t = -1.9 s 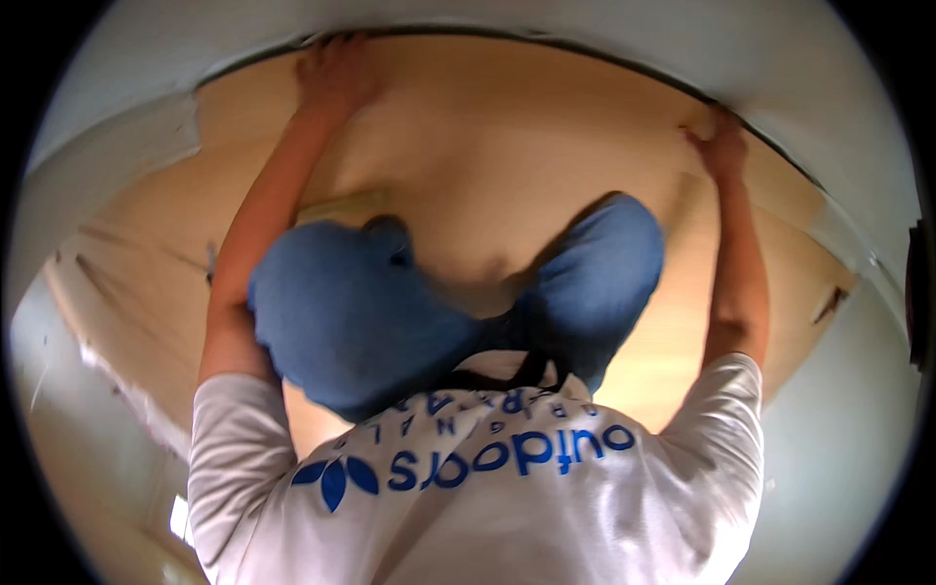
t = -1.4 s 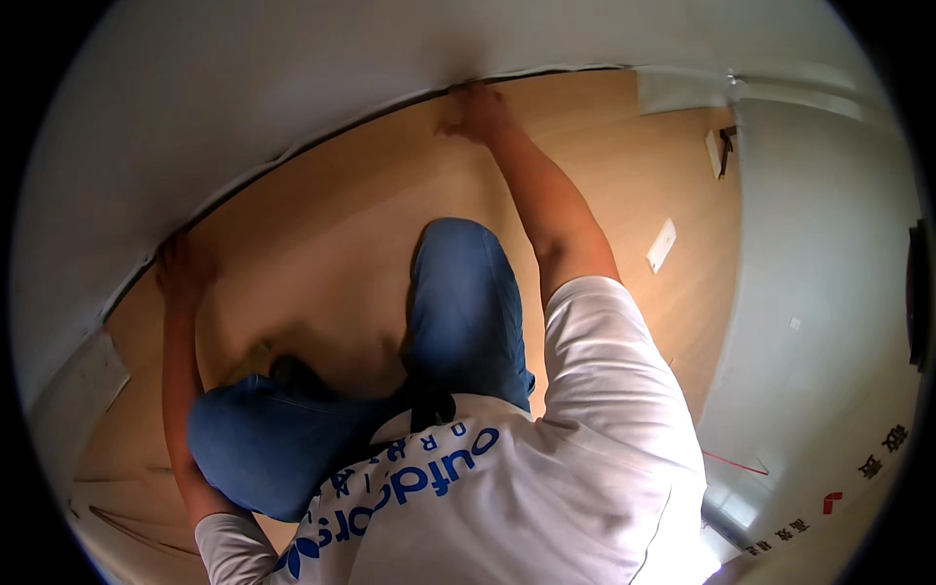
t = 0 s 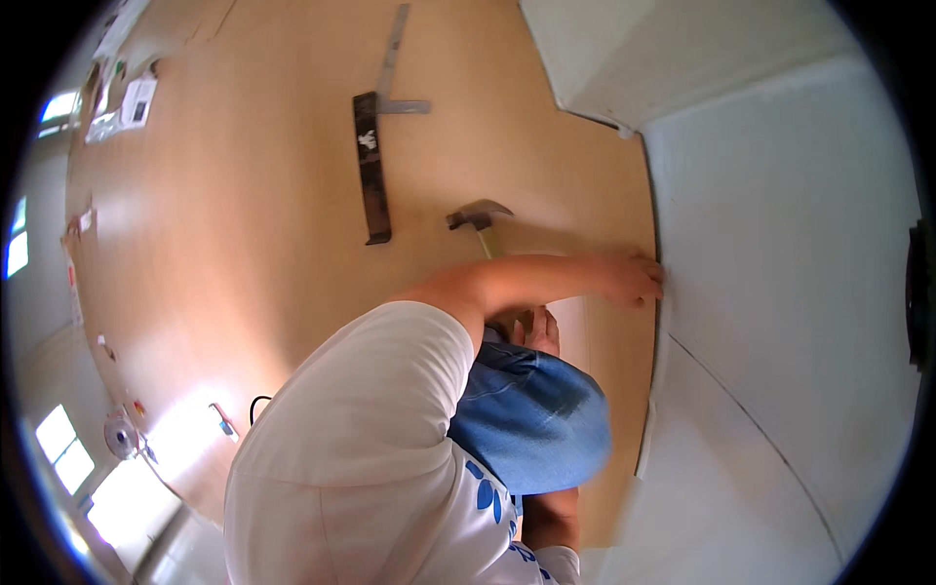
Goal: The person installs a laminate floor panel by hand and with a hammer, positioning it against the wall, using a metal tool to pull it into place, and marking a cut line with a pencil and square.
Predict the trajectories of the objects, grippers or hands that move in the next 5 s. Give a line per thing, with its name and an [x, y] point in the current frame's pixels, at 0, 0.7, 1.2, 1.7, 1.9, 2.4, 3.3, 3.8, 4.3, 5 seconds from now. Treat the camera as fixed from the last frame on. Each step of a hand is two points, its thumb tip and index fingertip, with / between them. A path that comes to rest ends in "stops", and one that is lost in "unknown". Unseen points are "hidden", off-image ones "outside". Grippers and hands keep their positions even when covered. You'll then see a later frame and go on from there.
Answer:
claw hammer with yellowish handle: [487, 234] [505, 263] [542, 343] [541, 343] [544, 345] [559, 321] [522, 277] [533, 382] [507, 398] [518, 398]
black metal pull bar: [371, 168] [371, 172] [589, 216] [643, 205] [645, 204] [650, 212] [632, 225] [553, 204] [560, 323] [581, 339]
left hand: [639, 306]/[661, 298] [382, 120]/[349, 112] [581, 231]/[590, 197] [624, 219]/[638, 186] [632, 220]/[653, 196] [641, 221]/[661, 205] [638, 232]/[659, 215] [603, 198]/[619, 157] [585, 329]/[595, 297] [603, 324]/[635, 308]
right hand: [520, 324]/[539, 302] [513, 305]/[532, 284] [535, 368]/[551, 366] [532, 366]/[551, 364] [533, 367]/[552, 365] [544, 337]/[554, 338] [510, 290]/[529, 295] [512, 390]/[514, 399] [500, 394]/[494, 404] [510, 400]/[501, 408]

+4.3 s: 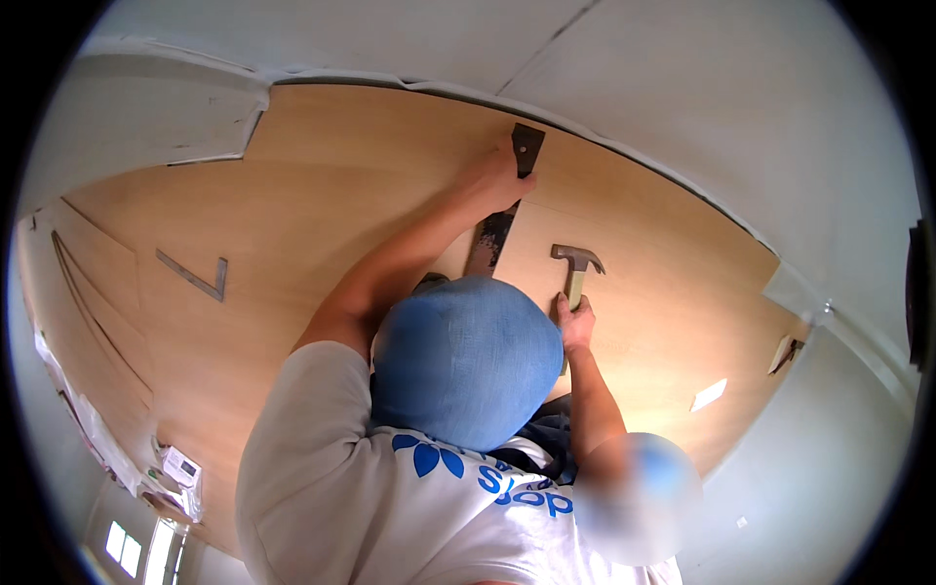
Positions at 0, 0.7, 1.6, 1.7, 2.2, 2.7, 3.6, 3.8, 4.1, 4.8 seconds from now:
claw hammer with yellowish handle: [576, 278] [586, 276] [571, 245] [532, 275] [550, 265] hidden hidden hidden [576, 285] [549, 254]
black metal pull bar: [503, 209] [531, 203] [535, 216] [535, 214] [529, 205] [527, 193] [527, 193] [527, 193] [527, 193] [522, 206]
left hand: [530, 178]/[501, 146] [534, 154]/[532, 109] [544, 160]/[555, 98] [544, 156]/[556, 96] [547, 156]/[558, 103] [355, 212]/[341, 188] [362, 216]/[353, 193] [358, 217]/[349, 194] [402, 201]/[386, 175] [501, 153]/[490, 92]
right hand: [562, 293]/[569, 302] [569, 294]/[574, 303] [555, 273]/[564, 256] [546, 295]/[551, 273] [547, 301]/[551, 282] [495, 252]/[491, 210] [426, 224]/[414, 172] [471, 223]/[473, 184] [565, 305]/[587, 286] [543, 271]/[556, 262]

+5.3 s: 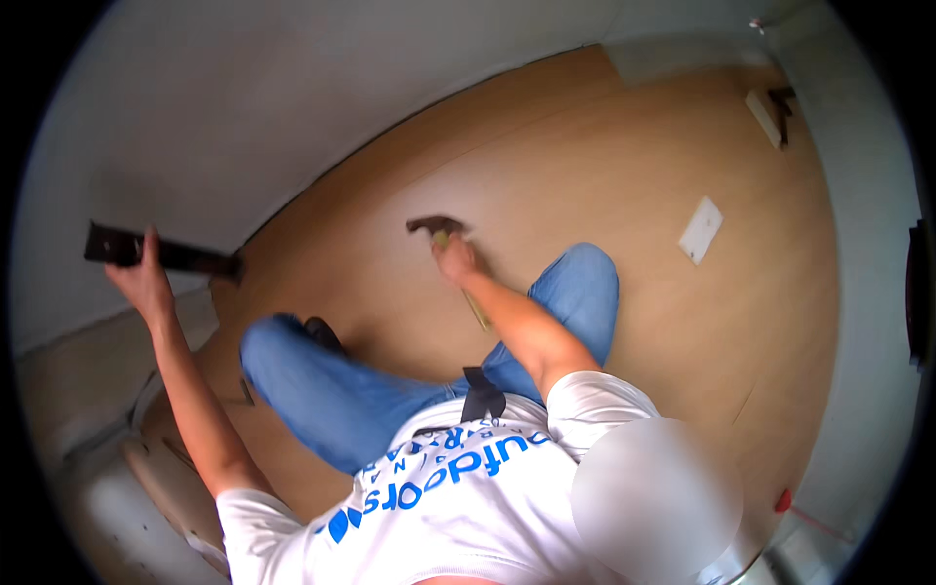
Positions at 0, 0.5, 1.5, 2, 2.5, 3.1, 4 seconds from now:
claw hammer with yellowish handle: [443, 238] [567, 243] [491, 203] [489, 204] [477, 187] [475, 166] [476, 207]
black metal pull bar: [165, 254] [329, 120] [407, 129] [386, 126] [387, 126] [389, 130] [396, 128]
left hand: [145, 225]/[129, 227] [328, 77]/[343, 86] [407, 120]/[389, 123] [394, 116]/[374, 89] [395, 114]/[376, 86] [394, 120]/[376, 91] [402, 123]/[379, 112]
right hand: [434, 244]/[452, 241] [550, 234]/[554, 242] [476, 218]/[489, 215] [471, 220]/[484, 217] [489, 190]/[489, 172] [490, 172]/[482, 154] [463, 222]/[473, 206]

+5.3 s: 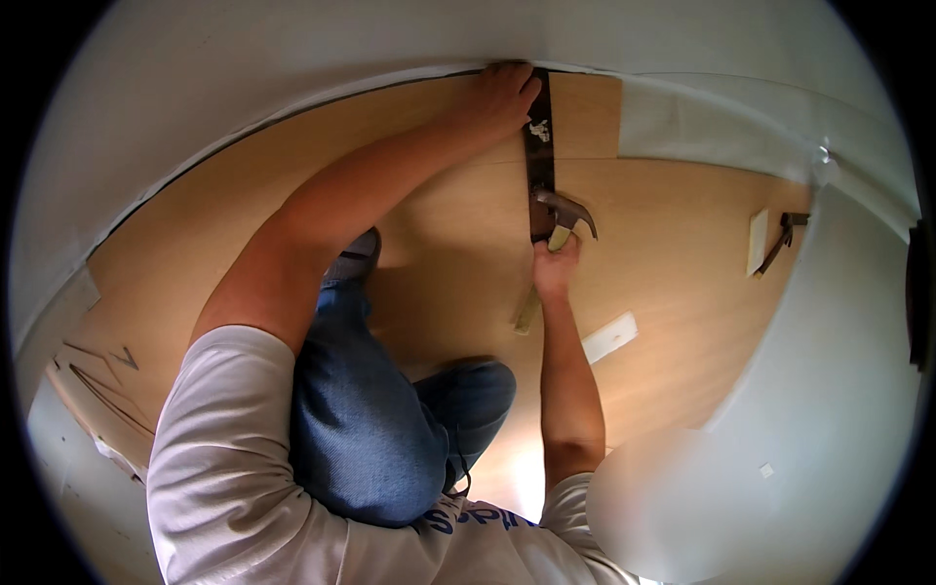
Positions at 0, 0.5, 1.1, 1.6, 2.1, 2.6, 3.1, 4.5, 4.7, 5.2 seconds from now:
claw hammer with yellowish handle: [562, 231] [578, 208] [575, 198] [568, 221] [570, 205] [564, 223] [520, 162] [413, 227] [370, 270] [431, 306]
black metal pull bar: [540, 155] [541, 159] [536, 158] [539, 160] [538, 159] [537, 159] [534, 120] [392, 167] [314, 213] [292, 210]
left hand: [525, 116]/[534, 81] [525, 116]/[541, 76] [522, 118]/[535, 75] [524, 142]/[532, 88] unknown
right hand: [543, 239]/[558, 226] [581, 228]/[585, 204] [586, 220]/[583, 193] [585, 242]/[580, 218] [584, 230]/[580, 203] [572, 243]/[574, 218] [517, 174]/[537, 160] [408, 239]/[417, 207] [367, 279]/[361, 250] [412, 308]/[426, 298]

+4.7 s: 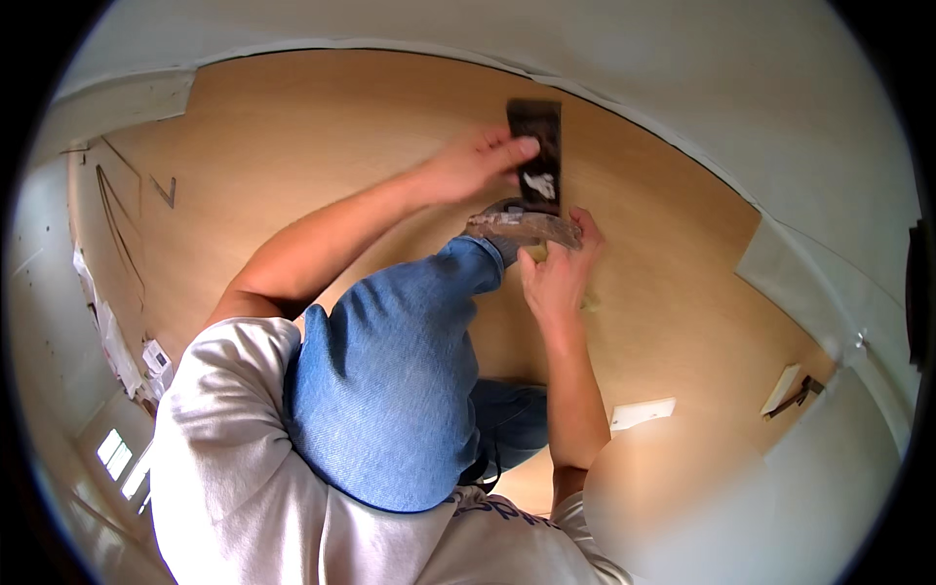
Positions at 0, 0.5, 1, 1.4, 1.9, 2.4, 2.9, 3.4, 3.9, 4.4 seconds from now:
claw hammer with yellowish handle: [535, 246] [548, 307] [527, 239] [496, 180] [467, 212] [481, 211] [557, 328] [484, 299] [443, 253] [379, 134]
black metal pull bar: [538, 168] [462, 154] [459, 156] [468, 155] [470, 159] [469, 157] [449, 170] [268, 169] [324, 92] [372, 42]
left hand: [532, 137]/[539, 153] [493, 102]/[482, 107] [500, 91]/[470, 80] [506, 98]/[480, 91] [502, 96]/[480, 83] [509, 103]/[486, 89] [465, 99]/[439, 83] [295, 119]/[280, 99] [333, 70]/[318, 51] [370, 61]/[360, 55]
right hand: [525, 252]/[541, 224] [531, 301]/[545, 299] [510, 249]/[525, 242] [492, 199]/[510, 187] [474, 229]/[484, 218] [482, 233]/[497, 217] [538, 332]/[545, 328] [478, 311]/[472, 303] [424, 279]/[433, 262] [364, 154]/[379, 150]

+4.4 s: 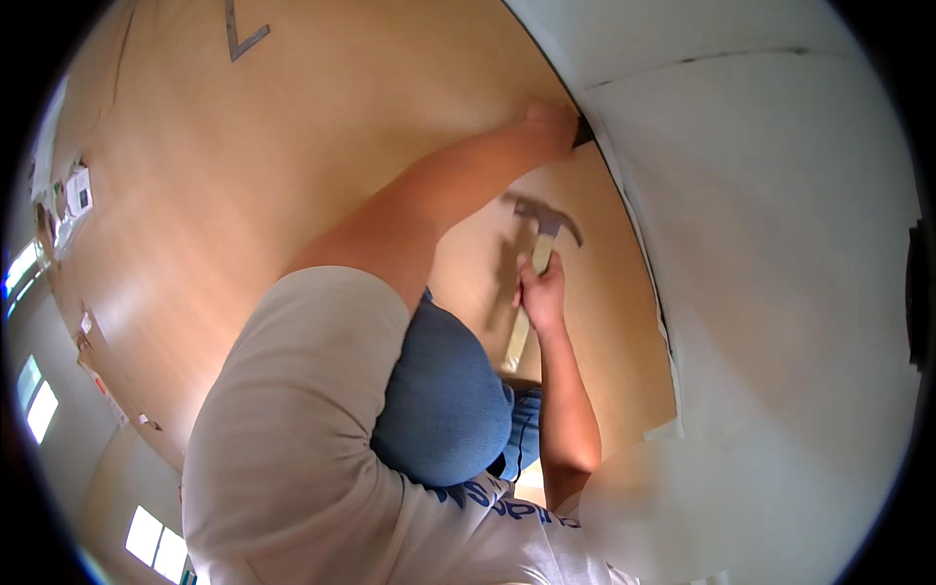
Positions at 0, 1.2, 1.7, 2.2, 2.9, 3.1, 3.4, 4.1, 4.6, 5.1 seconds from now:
claw hammer with yellowish handle: [543, 249] [493, 233] [496, 231] [484, 97] [449, 146] [441, 158] [522, 256] [524, 265] [519, 257] [516, 258]
black metal pull bar: [579, 133] [483, 124] [517, 22] [532, 29] [538, 40] [531, 43] [497, 75] [488, 43] [454, 102] [455, 178]
left hand: [567, 151]/[559, 128] [534, 69]/[522, 44] [507, 36]/[501, 19] [525, 51]/[518, 39] [530, 65]/[518, 50] [523, 60]/[513, 47] [531, 59]/[516, 48] [487, 57]/[473, 20] [502, 65]/[482, 36] [498, 159]/[524, 109]
right hand: [521, 255]/[528, 255] [465, 256]/[479, 249] [469, 251]/[484, 247] [447, 123]/[450, 124] [391, 155]/[400, 144] [422, 167]/[436, 161] [503, 271]/[515, 269] [506, 273]/[509, 277] [502, 266]/[506, 272] [499, 267]/[503, 272]

